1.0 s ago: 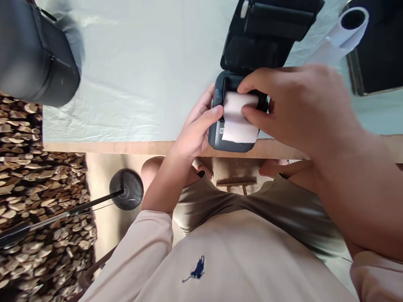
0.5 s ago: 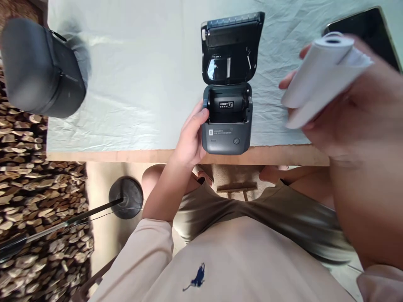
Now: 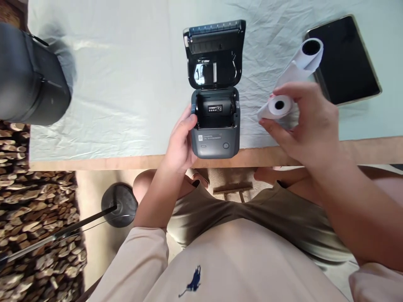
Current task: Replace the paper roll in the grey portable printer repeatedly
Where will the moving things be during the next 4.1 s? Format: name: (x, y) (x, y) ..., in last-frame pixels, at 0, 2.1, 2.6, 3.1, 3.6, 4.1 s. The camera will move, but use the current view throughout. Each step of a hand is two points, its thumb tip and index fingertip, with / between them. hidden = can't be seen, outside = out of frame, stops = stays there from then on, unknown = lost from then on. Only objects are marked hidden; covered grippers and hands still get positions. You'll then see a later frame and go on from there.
grey portable printer: (215, 116) (220, 123) stops
white paper roll with narrow core: (276, 107) (275, 116) (273, 121) (274, 112) (273, 109) (272, 109)
right hand: (261, 123)/(267, 98) (269, 138)/(276, 108) (267, 145)/(274, 110) (266, 140)/(277, 100) (266, 137)/(280, 96) (322, 56)/(348, 17)

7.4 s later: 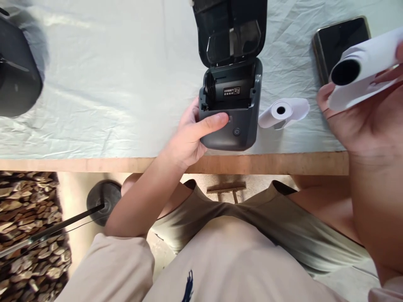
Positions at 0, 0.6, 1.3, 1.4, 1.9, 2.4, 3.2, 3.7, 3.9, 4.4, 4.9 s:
grey portable printer: (230, 101) (234, 105) (223, 115) (228, 111) (225, 103) (226, 102) (228, 100) (235, 103) (237, 108) (235, 114) (240, 109)
white paper roll with wide black core: hidden (305, 72) (239, 93) (249, 84) (261, 107) (260, 98) (233, 108) (238, 111) (238, 137) (233, 139) (234, 136)
left hand: (234, 112)/(227, 101) (242, 126)/(231, 101) (247, 127)/(232, 102) (246, 130)/(231, 98) (220, 87)/(238, 95) unknown

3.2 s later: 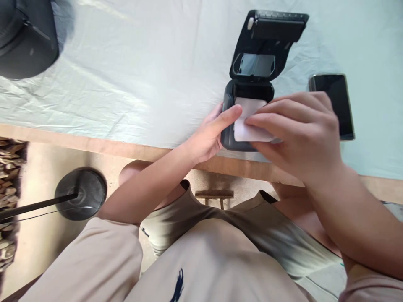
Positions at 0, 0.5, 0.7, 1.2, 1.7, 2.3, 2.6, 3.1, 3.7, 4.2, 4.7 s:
grey portable printer: (247, 109) (250, 113) (252, 116) (250, 121) (253, 118) (255, 121) (250, 117) (248, 113) (250, 115) (251, 117) (246, 125)
white paper roll with narrow core: (283, 128) (283, 128) (283, 128) (283, 128) (283, 128) (283, 128) (283, 128) (283, 128) (279, 130) (330, 106) (262, 112)
white paper roll with wide black core: (250, 116) (255, 120) (253, 141) (250, 143) (249, 140) (263, 127) (308, 103) (335, 85) (337, 100) stops
left hand: (247, 103)/(248, 105) (252, 137)/(242, 107) (251, 124)/(244, 106) (230, 96)/(252, 109) (228, 97)/(247, 108) (250, 111)/(252, 113) (244, 99)/(251, 111) (236, 93)/(250, 107) (240, 95)/(254, 111) (241, 99)/(250, 112) (246, 104)/(248, 113)
right hand: (248, 126)/(252, 126) (286, 76)/(280, 56) (267, 114)/(265, 86) (254, 125)/(248, 97) (263, 119)/(275, 92) (262, 126)/(262, 120) (295, 117)/(298, 78) (290, 101)/(307, 80) (270, 136)/(272, 123) (300, 120)/(360, 66) (261, 113)/(255, 109)

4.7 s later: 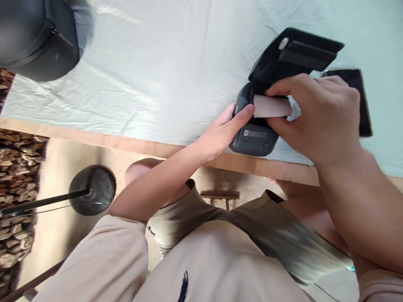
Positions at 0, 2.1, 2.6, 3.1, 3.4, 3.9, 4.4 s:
grey portable printer: (256, 120) (256, 117) (258, 123) (241, 107) (242, 107) (244, 108) (249, 112)
white paper roll with narrow core: (272, 107) (266, 117) (269, 126) (340, 91) (301, 103) (290, 115) (290, 115)
white paper roll with wide black core: (353, 90) (353, 90) (353, 90) (353, 90) (353, 90) (317, 95) (384, 65)
left hand: (256, 98)/(258, 108) (236, 102)/(254, 113) (251, 119)/(252, 113) (220, 98)/(235, 106) (221, 99)/(236, 105) (223, 101)/(239, 107) (238, 103)/(244, 109)
right hand: (271, 108)/(264, 104) (308, 85)/(314, 70) (261, 132)/(265, 118) (297, 104)/(315, 80) (275, 119)/(289, 96) (298, 105)/(322, 69) (329, 95)/(360, 55)

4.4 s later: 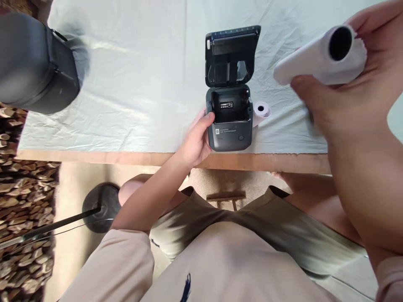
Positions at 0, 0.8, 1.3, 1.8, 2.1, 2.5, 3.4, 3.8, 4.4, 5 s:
grey portable printer: (229, 113) (233, 122) (231, 114) (236, 117) (236, 120) (231, 124) (236, 117) (237, 122) (233, 116) (234, 115)
white paper roll with wide black core: (320, 59) (241, 114) (233, 121) (237, 125) (236, 142) (231, 149) (239, 118) (242, 127) (267, 104) (291, 82)
left hand: (216, 108)/(225, 111) (228, 116)/(226, 109) (232, 122)/(224, 111) (237, 135)/(227, 113) (236, 136)/(226, 111) (227, 119)/(227, 112) (219, 109)/(229, 111) (230, 118)/(234, 113) (217, 106)/(228, 112) (218, 106)/(227, 104)
right hand: (289, 89)/(311, 50) (237, 103)/(241, 109) (250, 116)/(247, 113) (283, 77)/(268, 40) (269, 84)/(256, 80) (238, 129)/(228, 107) (267, 85)/(267, 87) (246, 126)/(242, 115) unknown

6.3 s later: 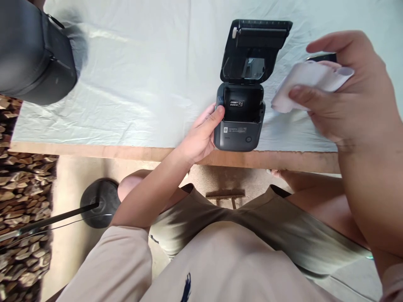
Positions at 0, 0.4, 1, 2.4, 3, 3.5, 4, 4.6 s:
white paper roll with narrow core: (302, 86) (293, 86) (287, 89) (284, 73) (262, 79) (253, 103) (238, 114) (242, 119)
left hand: (224, 102)/(233, 100) (224, 101)/(235, 104) (224, 102)/(235, 106) (224, 102)/(235, 105) (225, 102)/(235, 108) (235, 108)/(241, 107) (234, 110)/(233, 111) (239, 133)/(234, 111)
right hand: (280, 91)/(293, 59) (286, 85)/(279, 65) (277, 100)/(280, 81) (266, 103)/(275, 61) (251, 99)/(285, 94) (259, 108)/(264, 110) unknown

